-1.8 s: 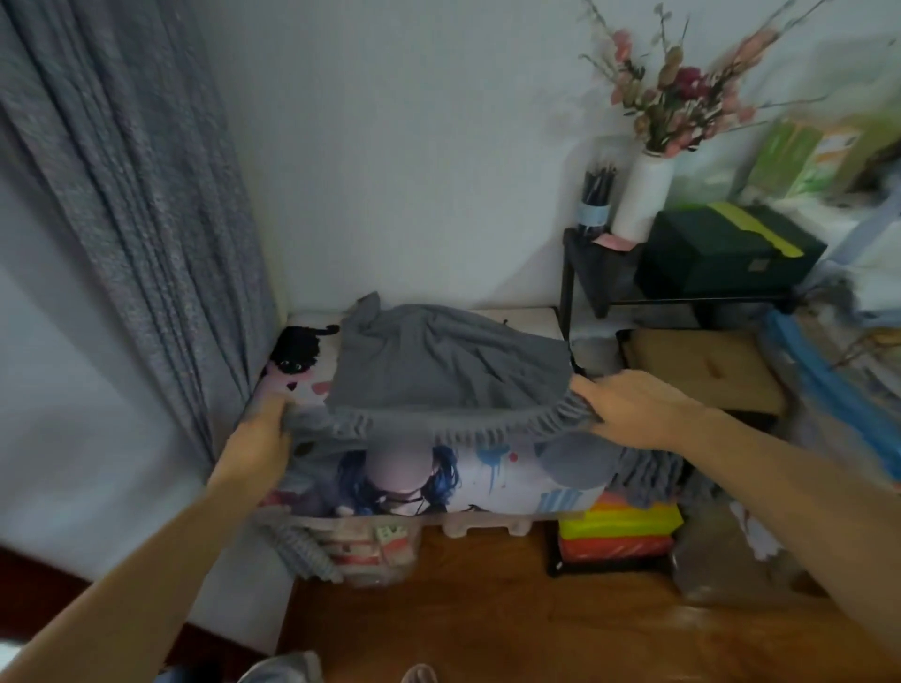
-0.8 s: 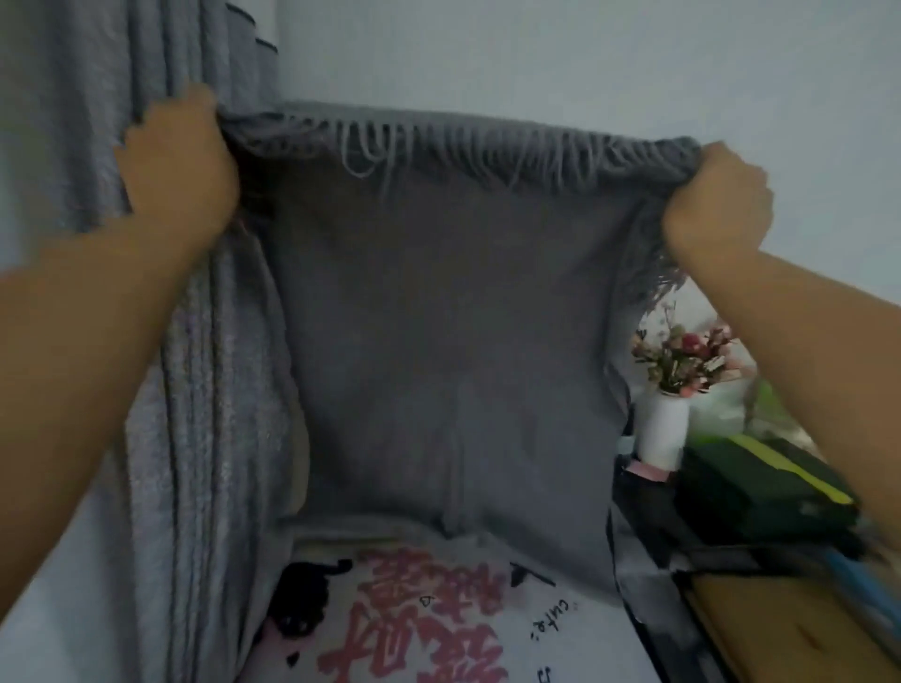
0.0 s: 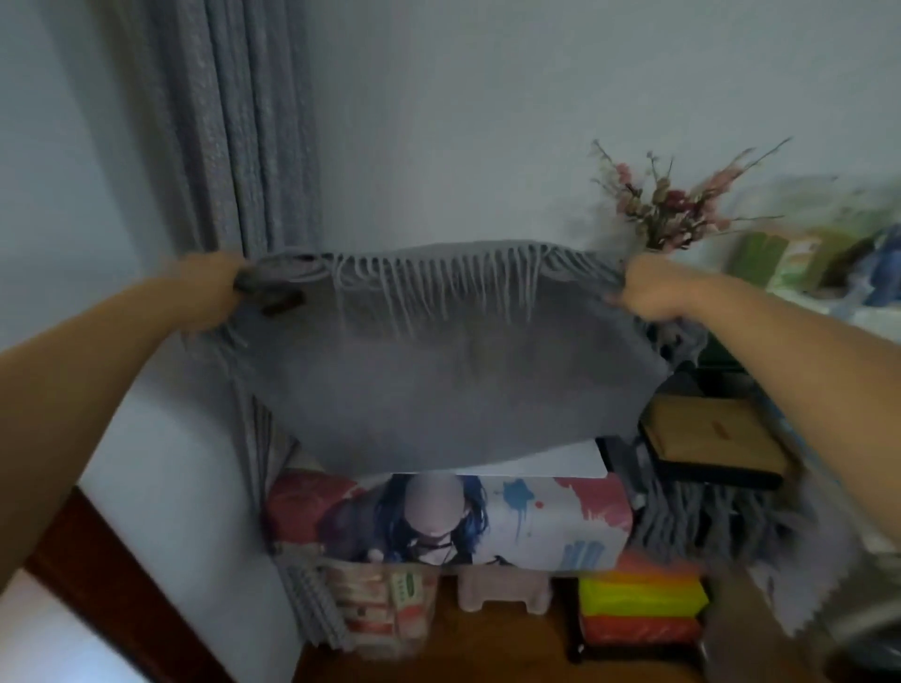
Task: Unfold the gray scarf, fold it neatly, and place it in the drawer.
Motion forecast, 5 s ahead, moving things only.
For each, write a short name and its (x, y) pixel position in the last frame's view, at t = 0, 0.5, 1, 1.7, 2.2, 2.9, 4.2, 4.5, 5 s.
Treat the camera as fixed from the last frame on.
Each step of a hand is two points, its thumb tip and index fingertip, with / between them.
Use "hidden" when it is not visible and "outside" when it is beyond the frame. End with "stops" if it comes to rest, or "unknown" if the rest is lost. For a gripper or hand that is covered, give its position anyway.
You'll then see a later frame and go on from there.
gray fringed scarf: (443, 359) (457, 490) (461, 226) (442, 399) (456, 485) (462, 510) (455, 446) (458, 461) (456, 451)
left hand: (245, 302)/(248, 299) (294, 477)/(283, 480) (233, 31)/(237, 23) (230, 398)/(248, 385) (227, 670)/(255, 592) outside (359, 431)/(335, 423) (369, 400)/(340, 402) (382, 371)/(379, 378)
right hand: (614, 304)/(639, 312) (586, 478)/(606, 483) (652, 80)/(635, 74) (630, 363)/(604, 360) (650, 604)/(623, 574) outside (500, 427)/(513, 421) (492, 405)/(502, 404) (481, 403)/(491, 395)

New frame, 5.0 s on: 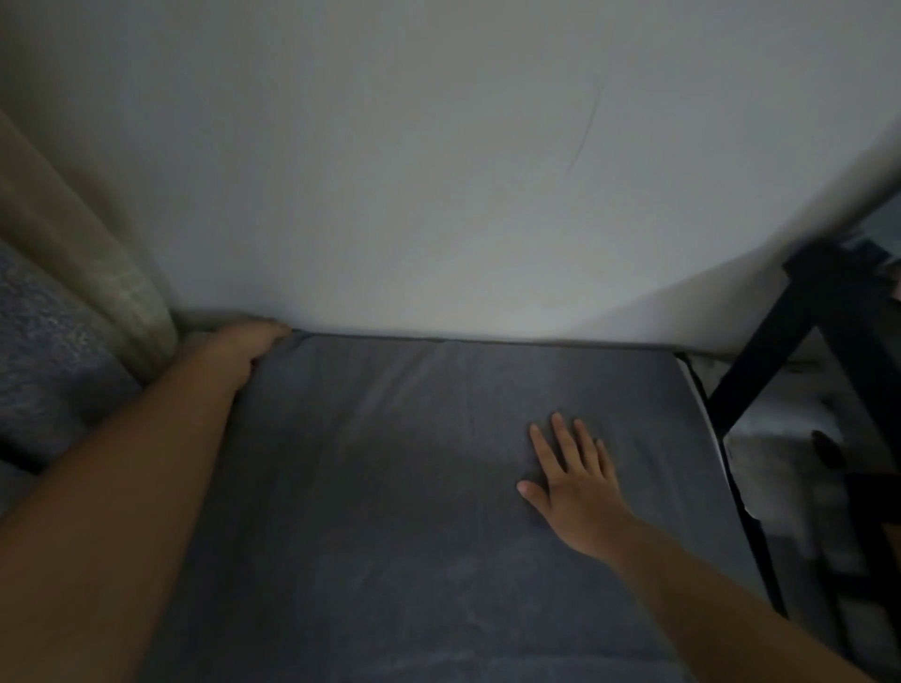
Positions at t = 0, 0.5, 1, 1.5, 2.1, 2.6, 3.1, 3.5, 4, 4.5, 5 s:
gray fringed scarf: (458, 514) (462, 615) (474, 624) (469, 647) (468, 636) outside (475, 671) (485, 650) (467, 562) (455, 566) (444, 607)
left hand: (294, 333)/(290, 340) (219, 606)/(252, 606) (342, 677)/(350, 632) outside/(250, 662) outside outside (289, 540)/(296, 481) (251, 517)/(246, 509) (290, 398)/(279, 347) (260, 501)/(272, 494) (171, 648)/(175, 623)
right hand: (530, 480)/(540, 419) (632, 481)/(635, 442) (549, 542)/(500, 522) (715, 624)/(692, 595) (722, 580)/(726, 576) outside (656, 539)/(634, 485) (641, 511)/(637, 477) (631, 389)/(629, 351) (661, 518)/(654, 523) (751, 679)/(764, 671)

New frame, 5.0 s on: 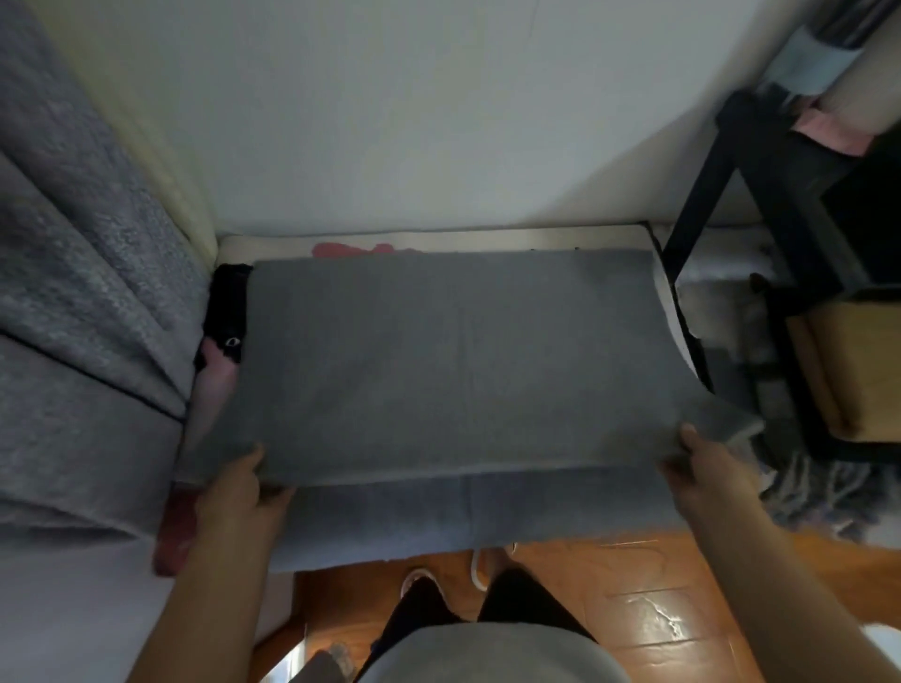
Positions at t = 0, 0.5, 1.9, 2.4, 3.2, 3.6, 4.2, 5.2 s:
gray fringed scarf: (458, 401) (463, 423) (457, 369) (447, 392) (454, 390) (449, 401) (451, 410) (468, 405)
left hand: (267, 441)/(264, 434) (330, 404)/(324, 364) (354, 469)/(332, 442) (273, 474)/(254, 460) (254, 471)/(258, 457) (248, 505)/(246, 493) (228, 547)/(213, 533) (219, 499)/(233, 508)
right hand: (678, 425)/(688, 422) (630, 416)/(633, 375) (576, 451)/(584, 420) (652, 440)/(656, 432) (668, 443)/(674, 441) (663, 507)/(676, 502) (699, 526)/(721, 536) (294, 568)/(286, 505)

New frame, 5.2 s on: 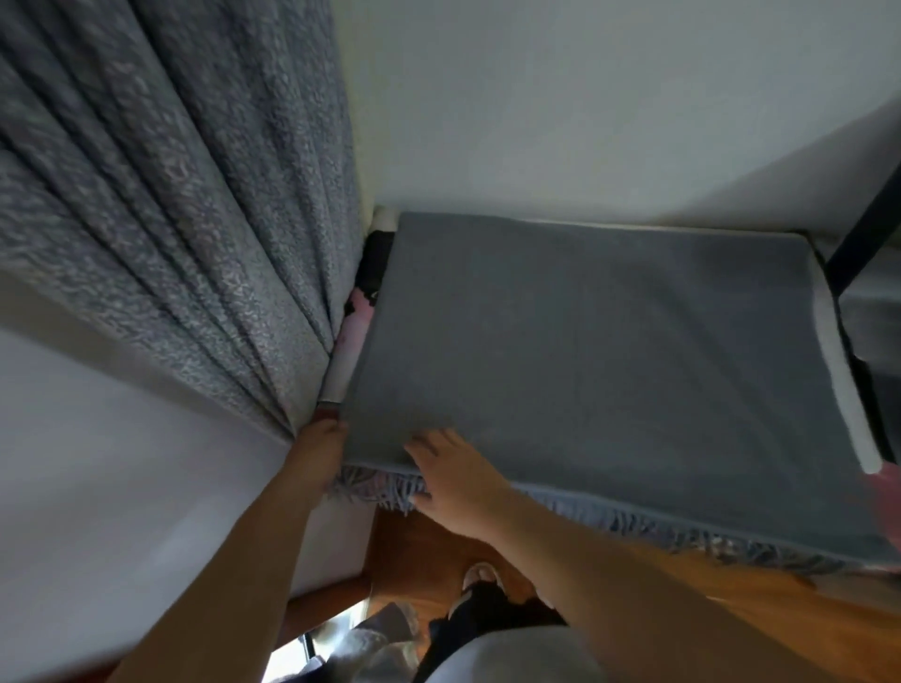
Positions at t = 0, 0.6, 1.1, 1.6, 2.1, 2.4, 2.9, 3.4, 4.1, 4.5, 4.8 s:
gray fringed scarf: (591, 373) (588, 380) (580, 379) (557, 369) (549, 377) (557, 376) (582, 374) (580, 376) (553, 383) stops
left hand: (352, 420)/(360, 432) (339, 456)/(338, 473) (324, 464)/(333, 475) (359, 475)/(333, 468) (627, 526)/(628, 485) (806, 499)/(778, 472) (829, 453)/(825, 451) (774, 520)/(748, 465) (535, 434)/(514, 400) (519, 305)/(499, 280) (568, 286)/(561, 262)
right hand: (411, 488)/(409, 434) (424, 388)/(417, 409) (362, 498)/(347, 465) (617, 518)/(609, 489) (847, 530)/(849, 541) (881, 500)/(880, 488) (832, 527)/(832, 550) (844, 483)/(841, 460) (734, 395)/(759, 376) (646, 308)/(663, 282) (602, 292)/(599, 271)

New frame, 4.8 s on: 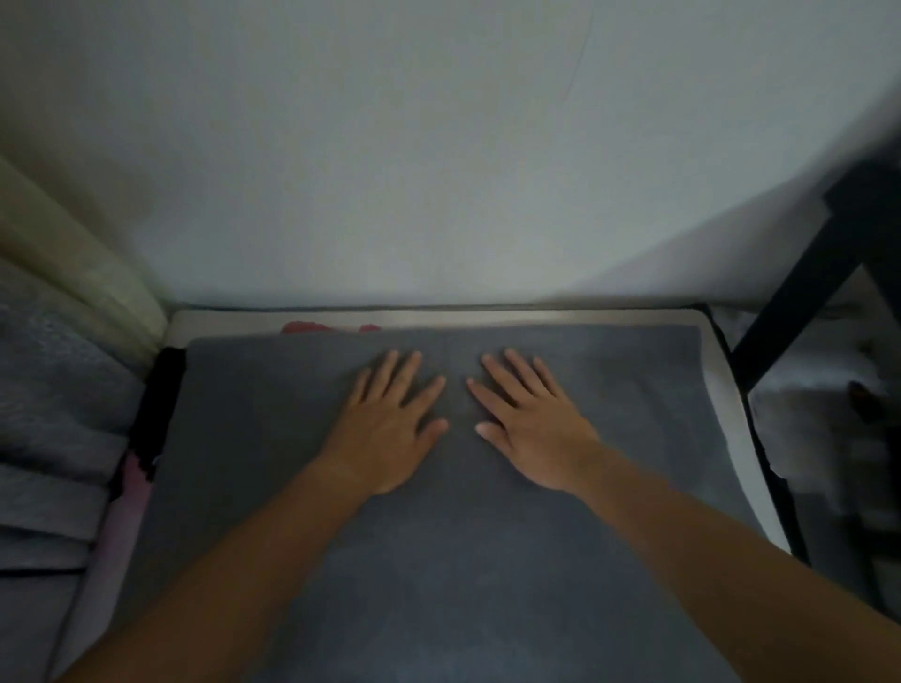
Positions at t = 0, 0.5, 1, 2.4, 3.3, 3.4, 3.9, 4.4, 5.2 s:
gray fringed scarf: (443, 514) (461, 486) (466, 488) (466, 488) (466, 488) (466, 488) (455, 473) (460, 618) outside
left hand: (438, 419)/(432, 373) (420, 347)/(402, 332) (449, 395)/(439, 375) (491, 428)/(489, 391) (439, 367)/(423, 327) (388, 343)/(378, 307) (241, 342)/(233, 335) (206, 659)/(223, 616) (354, 597)/(350, 600)
right hand: (484, 420)/(482, 380) (558, 339)/(569, 330) (482, 422)/(483, 388) (647, 416)/(666, 396) (586, 355)/(590, 312) (571, 348)/(568, 307) (609, 333)/(631, 318) (717, 632)/(695, 562) (399, 597)/(421, 610)

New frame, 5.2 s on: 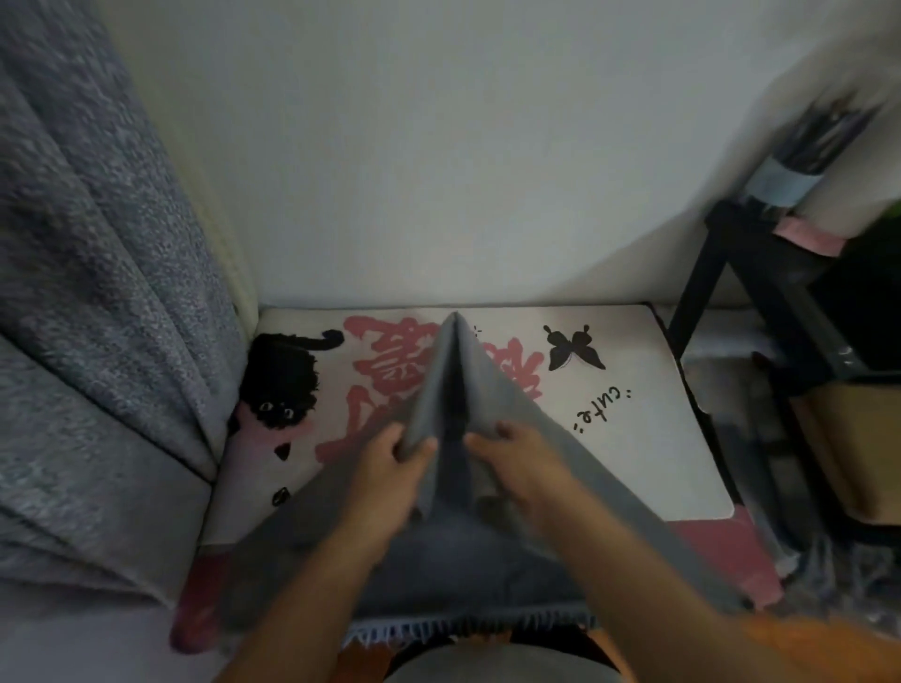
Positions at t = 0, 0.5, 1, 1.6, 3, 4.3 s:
left hand: (432, 441)/(429, 445) (427, 489)/(429, 478) (447, 508)/(440, 484) (422, 405)/(438, 391) unknown
right hand: (459, 439)/(471, 449) (434, 469)/(424, 475) (436, 468)/(433, 480) (443, 502)/(446, 487) unknown

